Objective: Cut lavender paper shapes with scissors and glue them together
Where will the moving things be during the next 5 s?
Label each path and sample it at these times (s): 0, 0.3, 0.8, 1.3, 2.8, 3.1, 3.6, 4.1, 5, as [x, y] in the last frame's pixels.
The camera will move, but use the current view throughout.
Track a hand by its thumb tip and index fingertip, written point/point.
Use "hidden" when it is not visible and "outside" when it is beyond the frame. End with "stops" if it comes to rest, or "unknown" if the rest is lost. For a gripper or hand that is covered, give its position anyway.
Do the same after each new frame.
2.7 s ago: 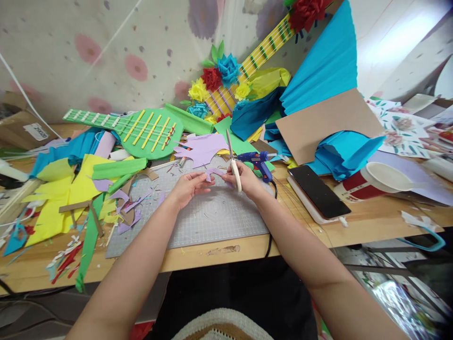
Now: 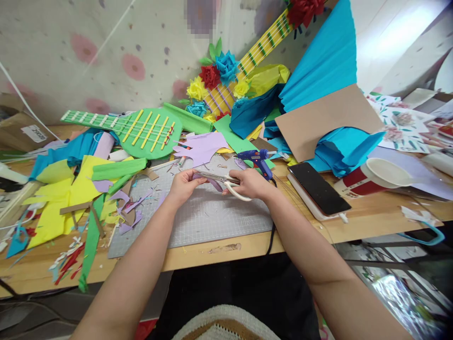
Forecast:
white-handled scissors: [226, 181] [228, 181] [225, 182] [224, 183] [224, 167] [226, 171] [221, 176] stops
left hand: [209, 179]/[207, 175] [210, 181]/[207, 178] [214, 185]/[210, 181] [212, 185]/[209, 181] [212, 174]/[210, 175] [208, 172]/[206, 173] [205, 170]/[205, 169] [205, 171]/[205, 170] [206, 174]/[204, 172]
right hand: [225, 190]/[235, 186] [228, 189]/[239, 187] [226, 193]/[235, 186] [224, 190]/[235, 187] [214, 184]/[222, 176] [222, 188]/[231, 179] [215, 196]/[224, 184] [218, 193]/[227, 184] [219, 194]/[231, 186]

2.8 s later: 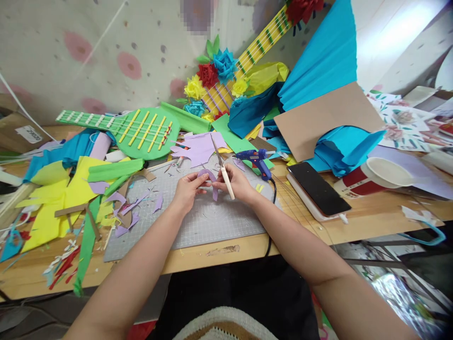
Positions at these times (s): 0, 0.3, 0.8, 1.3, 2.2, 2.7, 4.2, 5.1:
white-handled scissors: [222, 167] [224, 172] [219, 177] [219, 176] [221, 178] [224, 180] stops
curved lavender paper piece: [212, 180] [208, 177] [208, 178] [207, 176] [205, 178] [205, 181] [201, 193] [203, 189]
left hand: [209, 175]/[208, 176] [205, 173]/[204, 174] [203, 171]/[203, 169] [202, 172]/[203, 171] [204, 175]/[202, 173] [206, 180]/[205, 175] [209, 189]/[208, 185] [208, 190]/[208, 187]
right hand: [212, 185]/[220, 176] [220, 189]/[229, 180] [213, 197]/[222, 185] [215, 195]/[225, 185] [217, 196]/[229, 187] [222, 196]/[234, 187] [222, 200]/[235, 190] [222, 199]/[232, 189]

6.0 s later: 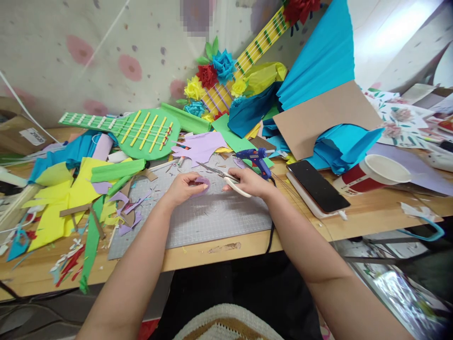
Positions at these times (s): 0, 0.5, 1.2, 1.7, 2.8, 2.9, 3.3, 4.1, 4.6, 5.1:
white-handled scissors: [226, 176] [220, 180] [224, 184] [226, 178] [223, 163] stops
curved lavender paper piece: [203, 181] [208, 186] [205, 186] [205, 186] [209, 175] stops
left hand: [208, 187]/[205, 186] [212, 191]/[213, 191] [207, 190]/[209, 189] [208, 191]/[207, 191] [199, 167]/[200, 172] [203, 173]/[202, 174] [204, 174]/[201, 174] [203, 175]/[201, 177] [203, 176]/[201, 178] [204, 173]/[202, 173]
right hand: [224, 189]/[234, 184] [219, 200]/[227, 187] [225, 199]/[237, 189] [226, 190]/[238, 186] [215, 185]/[223, 176] [215, 186]/[223, 177] [216, 186]/[223, 177] stops

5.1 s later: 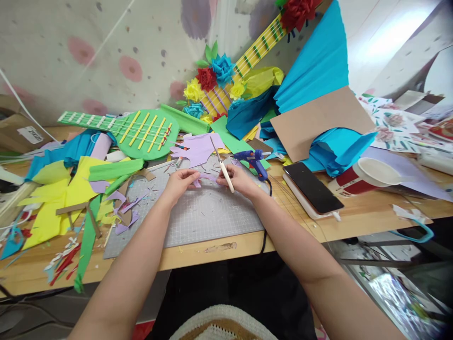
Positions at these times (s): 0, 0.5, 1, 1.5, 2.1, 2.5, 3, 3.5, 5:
white-handled scissors: [222, 164] [226, 161] [228, 161] [228, 159] [231, 159] [219, 178] stops
curved lavender paper piece: [208, 176] [210, 174] [210, 174] [211, 173] [209, 169] [196, 153] [200, 157] stops
left hand: [202, 173]/[200, 174] [201, 173]/[202, 175] [206, 182]/[201, 179] [204, 181]/[203, 178] [201, 177]/[197, 174] [190, 167]/[187, 165] [192, 169]/[190, 166] stops
right hand: [216, 183]/[221, 177] [219, 180]/[224, 173] [221, 178]/[226, 171] [221, 176]/[226, 170] [223, 170]/[229, 168] [219, 192]/[228, 186] [219, 191]/[233, 187] stops

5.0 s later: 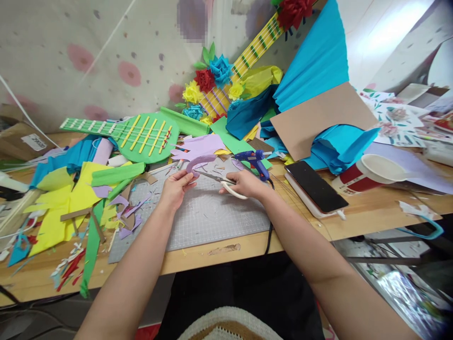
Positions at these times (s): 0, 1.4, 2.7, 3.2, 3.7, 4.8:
white-handled scissors: [222, 180] [235, 159] [228, 167] [227, 176] [229, 177] [229, 182]
curved lavender paper piece: [200, 161] [195, 160] [201, 161] [197, 158] [197, 164] [200, 170]
left hand: [194, 174]/[192, 170] [198, 178]/[198, 175] [200, 174]/[200, 175] [198, 173]/[196, 174] [199, 174]/[196, 176] [202, 177]/[197, 179]
right hand: [220, 190]/[233, 189] [226, 170]/[233, 169] [223, 178]/[233, 177] [224, 186]/[237, 183] [225, 187]/[237, 184] [227, 191]/[241, 188]

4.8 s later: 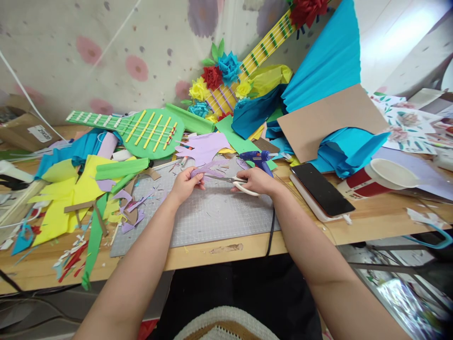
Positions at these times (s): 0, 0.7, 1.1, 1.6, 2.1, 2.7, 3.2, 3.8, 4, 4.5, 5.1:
white-handled scissors: [233, 180] [233, 180] [234, 179] [237, 169] [235, 159] [234, 159] [231, 162] [234, 159] [237, 155] [220, 175] [220, 177]
curved lavender paper piece: [205, 167] [204, 168] [203, 168] [203, 168] [216, 173] [213, 172] [216, 174] [216, 173] [204, 166] [191, 163] [191, 163]
left hand: [206, 174]/[202, 176] [206, 174]/[203, 176] [207, 173]/[202, 175] [204, 174]/[201, 175] [207, 176]/[210, 179] [199, 169]/[206, 176] [214, 179]/[200, 177] [211, 179]/[207, 176] [206, 175]/[201, 173] [195, 170]/[190, 169] [195, 171]/[190, 170]
right hand: [231, 190]/[245, 187] [231, 193]/[243, 186] [231, 191]/[244, 186] [230, 178]/[242, 180] [223, 176]/[232, 171] [223, 175]/[230, 171] [222, 177]/[229, 173] [224, 173]/[231, 170] [231, 168]/[239, 166] [224, 183]/[227, 178] [223, 184]/[229, 181]

